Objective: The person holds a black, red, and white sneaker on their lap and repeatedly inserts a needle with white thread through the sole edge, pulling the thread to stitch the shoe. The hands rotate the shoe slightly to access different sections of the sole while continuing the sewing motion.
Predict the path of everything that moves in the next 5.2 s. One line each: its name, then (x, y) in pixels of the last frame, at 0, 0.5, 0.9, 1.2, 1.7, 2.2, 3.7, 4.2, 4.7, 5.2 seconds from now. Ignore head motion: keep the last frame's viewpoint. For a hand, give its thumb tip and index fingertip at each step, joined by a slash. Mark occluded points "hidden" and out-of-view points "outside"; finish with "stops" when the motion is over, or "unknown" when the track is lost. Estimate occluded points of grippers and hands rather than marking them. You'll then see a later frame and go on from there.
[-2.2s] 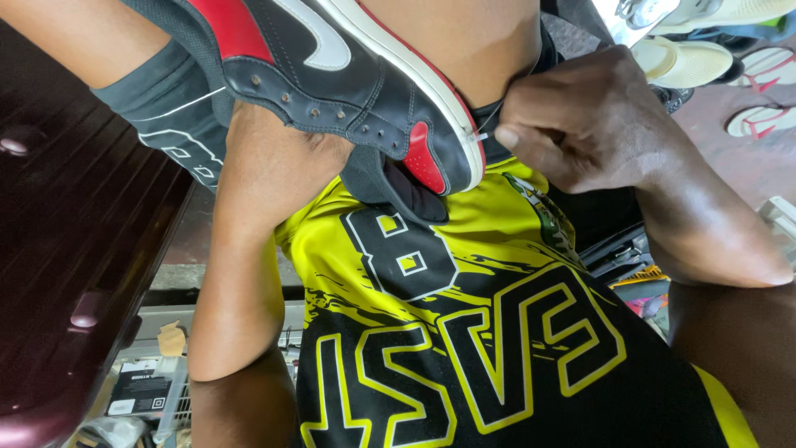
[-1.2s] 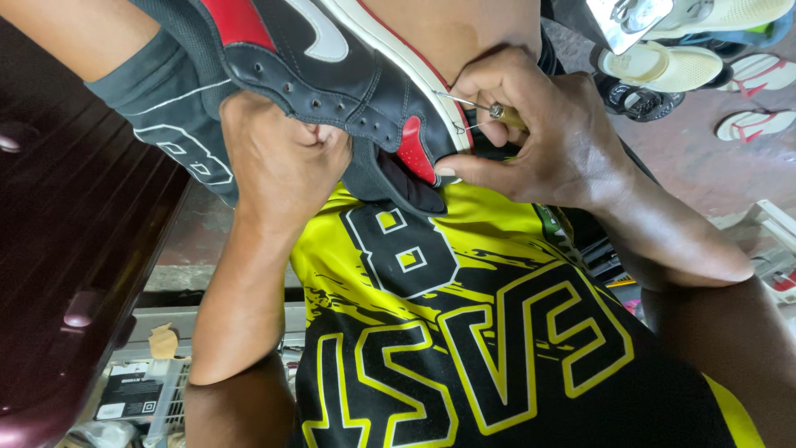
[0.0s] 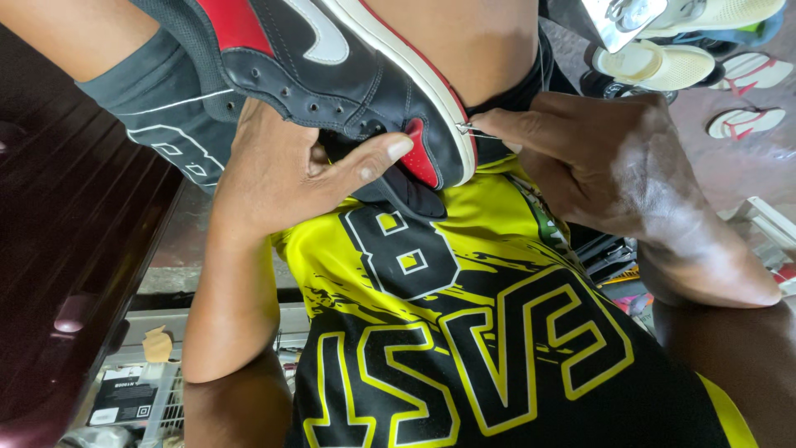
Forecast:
black, red and white sneaker: (338, 77) (341, 77) (348, 86) (346, 82) (369, 68) (368, 62) (336, 80) (333, 71) (325, 76) (323, 70)
stitching awl needle: (488, 131) (476, 125) (487, 120) (494, 116) (507, 110) (504, 106) hidden (529, 113) (553, 114) (552, 172)
white thread: (187, 102) (205, 103) (218, 112) (206, 106) (265, 134) (302, 138) hidden (493, 122) (489, 127) (477, 147)
left hand: (402, 156)/(369, 100) (411, 153)/(378, 103) (420, 152)/(397, 105) (411, 152)/(389, 126) (179, 158)/(126, 127) (277, 157)/(253, 152) (369, 119)/(372, 99) (364, 119)/(369, 95) (452, 205)/(419, 177) (437, 147)/(452, 100)
right hand: (529, 140)/(492, 115) (515, 145)/(482, 118) (476, 142)/(468, 132) (469, 125)/(475, 127) (490, 112)/(496, 109) (493, 116)/(496, 104) (489, 134)/(483, 124) (500, 135)/(585, 115) (517, 129)/(594, 121) (514, 220)/(518, 200)

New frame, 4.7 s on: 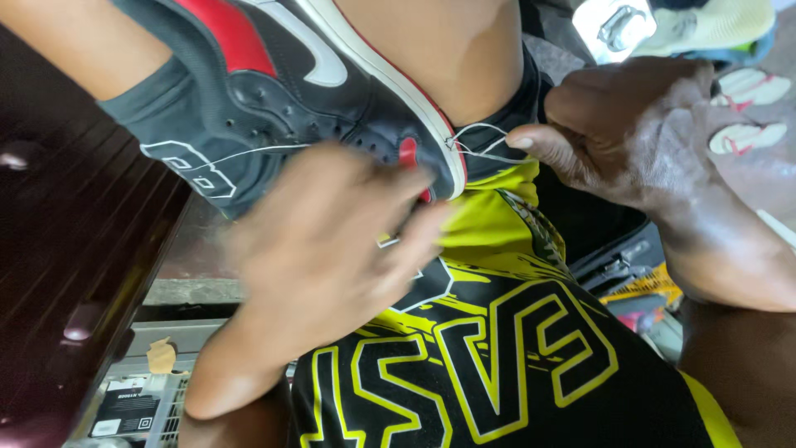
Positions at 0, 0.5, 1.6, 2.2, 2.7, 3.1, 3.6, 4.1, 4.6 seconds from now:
black, red and white sneaker: (323, 90) (314, 82) (320, 88) (333, 85) (342, 93) (343, 99) (333, 103) (352, 99) (358, 95)
stitching awl needle: (545, 127) (540, 183) hidden (537, 133) (489, 154) (485, 151) (504, 146) (475, 128) (480, 124)
white thread: (483, 139) (465, 157) (480, 111) (492, 137) (198, 136) (180, 84) (159, 93) (179, 84) (258, 167)
left hand: (438, 213)/(405, 185) (426, 157)/(437, 111) (482, 196)/(457, 52) (314, 159)/(300, 165) (96, 144)/(101, 169) (319, 164)/(295, 166) (282, 140)/(267, 151) (188, 142)/(130, 115) (82, 171)/(70, 155)
right hand: (510, 142)/(587, 135) (502, 229)/(508, 210) unknown

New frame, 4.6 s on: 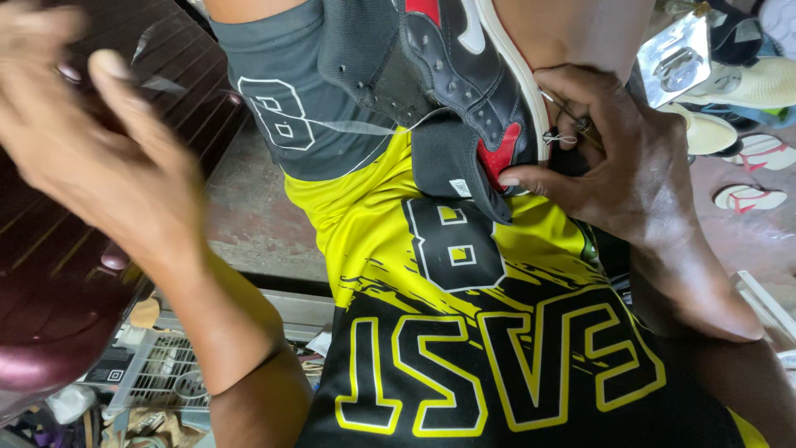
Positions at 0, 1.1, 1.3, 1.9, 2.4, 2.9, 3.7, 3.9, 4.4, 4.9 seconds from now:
black, red and white sneaker: (463, 72) (461, 73) (468, 68) (441, 72) (442, 72) (448, 73) (451, 74) (452, 77) (455, 69) (449, 68)
stitching awl needle: (581, 123) (575, 120) (580, 123) (641, 140) (646, 143) (668, 101) (624, 129) (608, 117) (597, 70) (574, 119)
white thread: (342, 126) (423, 124) (433, 106) (573, 146) (390, 93) (576, 140) (551, 152) (559, 142) (580, 118) (602, 94)
left hand: (179, 92)/(170, 73) (405, 123)/(410, 108) (400, 108)/(377, 111) (423, 130)/(397, 117) (384, 107)/(340, 110) (353, 51)/(346, 88) (441, 99)/(445, 90) (445, 107)/(449, 95) (449, 131)/(457, 102) (451, 141)/(461, 100)
right hand: (502, 183)/(554, 74) (498, 177)/(546, 83) (503, 181)/(546, 81) (594, 146)/(613, 150) (669, 113)/(646, 139) (655, 112)/(639, 137) (596, 143)/(600, 166) (560, 130)/(586, 159) (548, 63)/(583, 109) (746, 57)/(675, 75)

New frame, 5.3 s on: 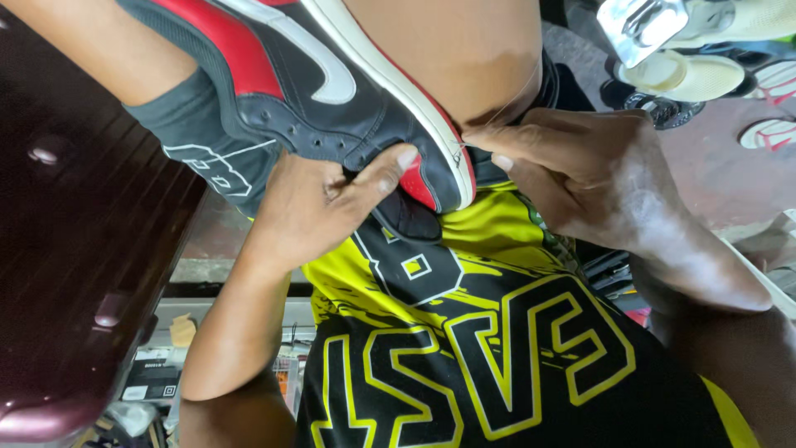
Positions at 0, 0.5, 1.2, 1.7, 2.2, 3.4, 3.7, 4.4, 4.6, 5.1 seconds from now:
black, red and white sneaker: (330, 100) (336, 100) (350, 112) (380, 108) (403, 99) (335, 106) (343, 107) (343, 98) (341, 102) (332, 89)
stitching awl needle: (491, 149) (474, 146) (492, 150) (505, 152) (522, 138) (474, 158) (513, 142) (611, 105) (578, 123) (541, 155)
white thread: (504, 109) (514, 105) (514, 105) (253, 178) (326, 171) (463, 158) (467, 153) (515, 122) (505, 123) (470, 155)
left hand: (416, 156)/(401, 136) (411, 165)/(402, 141) (425, 169)/(409, 159) (138, 177)/(127, 193) (322, 183)/(287, 178) (376, 153)/(379, 127) (365, 169)/(369, 133) (299, 175)/(286, 177) (434, 211)/(390, 183) (458, 164)/(469, 109)
right hand: (522, 147)/(482, 132) (535, 164)/(485, 125) (527, 210)/(508, 211) (515, 158)/(518, 145) (524, 146)/(528, 131) (500, 160)/(496, 162) (510, 152)/(509, 145) (573, 129)/(655, 127) (546, 140)/(636, 127) (499, 191)/(503, 157)

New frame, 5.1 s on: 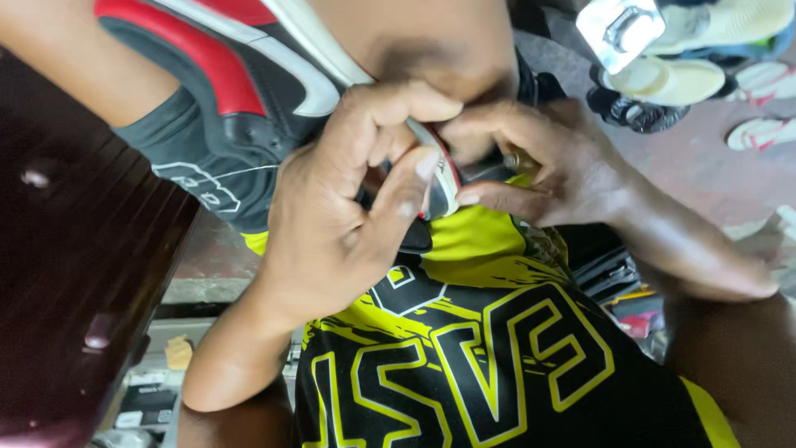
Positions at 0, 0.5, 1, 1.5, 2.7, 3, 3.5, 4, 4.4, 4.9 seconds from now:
black, red and white sneaker: (305, 100) (303, 101) (302, 97) (292, 102) (336, 102) (345, 107) (336, 103) (323, 121) (325, 122) (318, 114)
stitching awl needle: (512, 159) (516, 154) (527, 118) hidden (485, 153) (482, 153) (479, 155) (486, 158) (547, 133) (453, 152)
white thread: (442, 159) (460, 185) (459, 153) (502, 72) (461, 146) (205, 158) (465, 145) (465, 166) (482, 167) hidden
left hand: (424, 166)/(429, 113) (477, 206)/(447, 32) (477, 201)/(415, 35) (480, 201)/(406, 40) (289, 176)/(232, 220) (80, 147)/(78, 197) (346, 174)/(316, 155) (335, 158)/(334, 146) (336, 181)/(333, 170) (354, 183)/(362, 165)
right hand: (474, 195)/(477, 162) (464, 151)/(469, 155) (483, 133)/(497, 109) (723, 3)/outside (425, 196)/(441, 129) (431, 197)/(445, 133) (450, 208)/(458, 126) (452, 205)/(471, 139) (503, 162)/(510, 174) (404, 166)/(459, 178)

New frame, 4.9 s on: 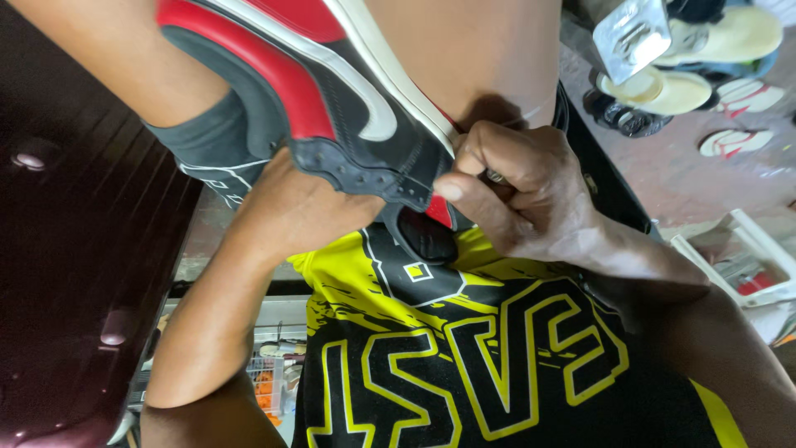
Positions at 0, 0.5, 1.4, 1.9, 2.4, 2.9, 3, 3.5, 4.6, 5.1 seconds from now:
black, red and white sneaker: (354, 122) (358, 119) (359, 146) (369, 145) (368, 143) (396, 129) (400, 128) (391, 126) (383, 129) (359, 137)
stitching awl needle: (493, 173) (475, 138) (487, 191) (483, 185) (492, 178) (501, 172) (506, 169) (524, 165) (523, 167) (486, 181)
white thread: hidden hidden (529, 134) (529, 134) (529, 134) (303, 191) (337, 178) (293, 162) (320, 220) (531, 118)
left hand: (381, 188)/(388, 169) (379, 200)/(376, 159) (402, 195)/(400, 175) (411, 195)/(404, 168) (409, 201)/(396, 186) (258, 224)/(223, 206) (319, 215)/(284, 189) (257, 215)/(255, 221) (269, 236)/(286, 235) (369, 191)/(378, 160)
right hand: (446, 184)/(493, 195) (421, 133)/(467, 155) (536, 194)/(491, 184) (532, 219)/(505, 191) (481, 189)/(500, 196) (506, 179)/(512, 172) (505, 175)/(506, 163) (508, 171)/(508, 160) (501, 175)/(503, 164) (493, 186)/(495, 181)

